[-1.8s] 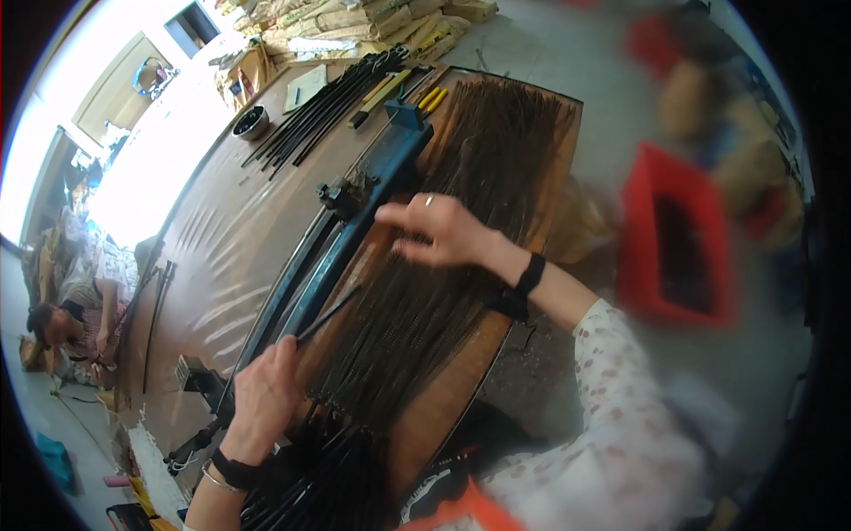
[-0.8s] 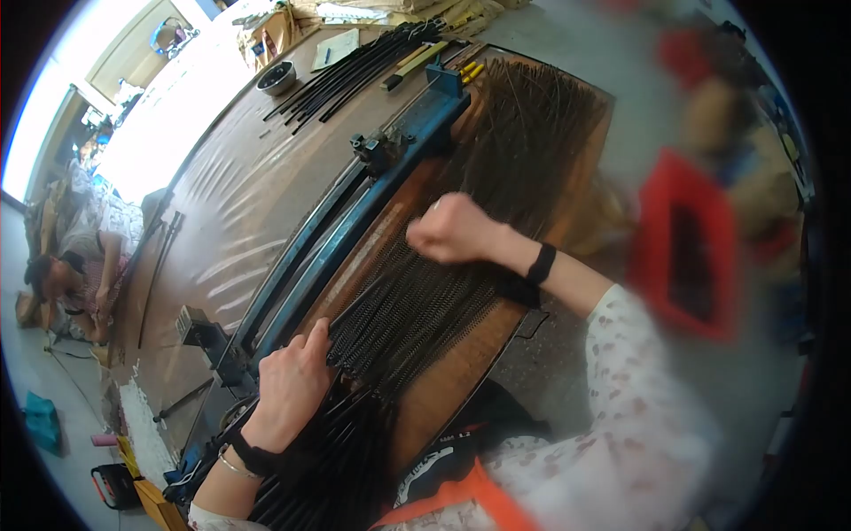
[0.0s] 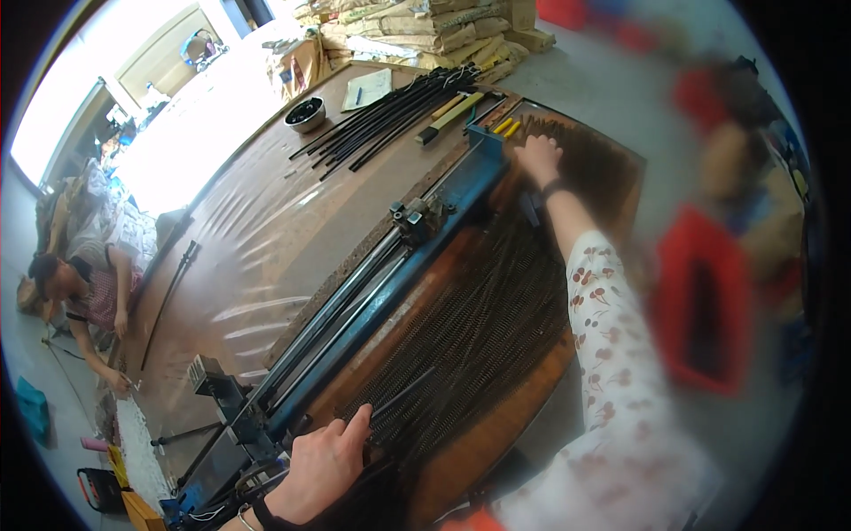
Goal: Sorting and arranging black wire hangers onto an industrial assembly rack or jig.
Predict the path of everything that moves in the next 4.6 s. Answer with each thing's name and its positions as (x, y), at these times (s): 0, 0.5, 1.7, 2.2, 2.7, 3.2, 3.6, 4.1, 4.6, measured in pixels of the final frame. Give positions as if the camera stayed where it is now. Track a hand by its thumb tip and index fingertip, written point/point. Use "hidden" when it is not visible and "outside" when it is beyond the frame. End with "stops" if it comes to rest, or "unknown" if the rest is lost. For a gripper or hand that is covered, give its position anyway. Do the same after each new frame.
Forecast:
black rod with knobbed end: (354, 427) (352, 419) (352, 428) (349, 426) (305, 410) (299, 401) (304, 402) (297, 412) (294, 418)
long metal coil spring: hidden hidden hidden hidden (469, 292) (443, 295) (458, 295) (457, 321) (446, 320)
left hand: (365, 436)/(367, 411) (362, 432)/(363, 405) (363, 437)/(363, 409) (360, 437)/(362, 406) (301, 428)/(302, 408) (290, 418)/(297, 386) (293, 415)/(306, 381) (278, 423)/(290, 396) (283, 434)/(296, 404)
right hand: (516, 149)/(527, 146) (529, 125)/(531, 125) (541, 115)/(543, 113) (531, 124)/(555, 83) (444, 300)/(446, 298) (404, 327)/(397, 306) (433, 284)/(434, 275) (388, 356)/(371, 343) (391, 347)/(390, 337)

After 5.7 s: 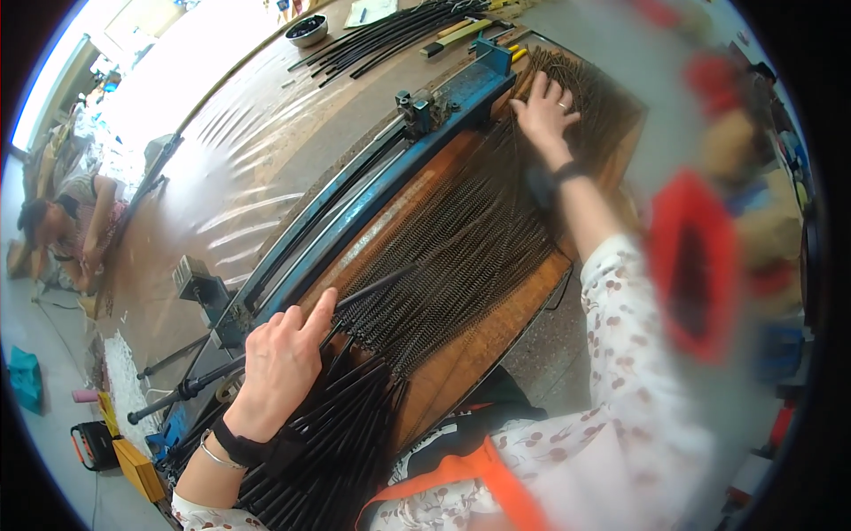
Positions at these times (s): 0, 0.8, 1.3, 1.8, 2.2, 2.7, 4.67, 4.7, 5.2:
black rod with knobbed end: (312, 319) (233, 337) (97, 383) (142, 446) (153, 436) (181, 384) hidden hidden hidden
long metal coil spring: (489, 212) (419, 211) (208, 146) (136, 269) (235, 276) (331, 199) hidden hidden hidden
left hand: (305, 335)/(326, 293) (230, 357)/(241, 325) (103, 398)/(92, 386) (147, 453)/(136, 443) (159, 428)/(153, 418) (212, 340)/(212, 345) (301, 468)/(294, 461) (309, 468)/(302, 462) (388, 462)/(379, 461)
right hand: (505, 95)/(523, 80) (338, 280)/(312, 249) (249, 276)/(247, 272) (196, 343)/(197, 335) (287, 216)/(283, 219) (376, 143)/(374, 140) (486, 418)/(479, 414) (475, 414)/(466, 410) (467, 419)/(460, 414)

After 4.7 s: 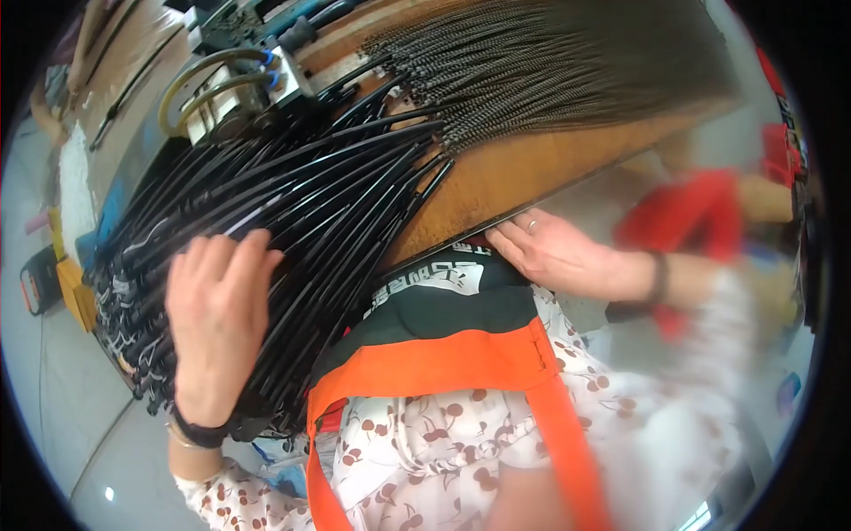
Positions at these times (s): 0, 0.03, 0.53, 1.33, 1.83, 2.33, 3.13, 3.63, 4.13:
black rod with knobbed end: hidden hidden (316, 344) (316, 379) (328, 369) (295, 388) (295, 388) hidden hidden
black rod with knobbed end: hidden hidden hidden hidden hidden (320, 296) (259, 269) (293, 95) (318, 3)
left hand: (267, 256)/(261, 240) (278, 259)/(271, 245) (381, 274)/(372, 269) (384, 256)/(374, 249) (401, 252)/(390, 242) (349, 297)/(332, 286) (348, 299)/(323, 291) (274, 123)/(288, 77) (296, 21)/outside
right hand: (514, 257)/(511, 248) (504, 247)/(497, 237) (515, 246)/(506, 235) (442, 144)/(430, 128) (435, 205)/(406, 198) (407, 163)/(396, 156) (394, 147)/(390, 140) (426, 72)/(432, 2) outside

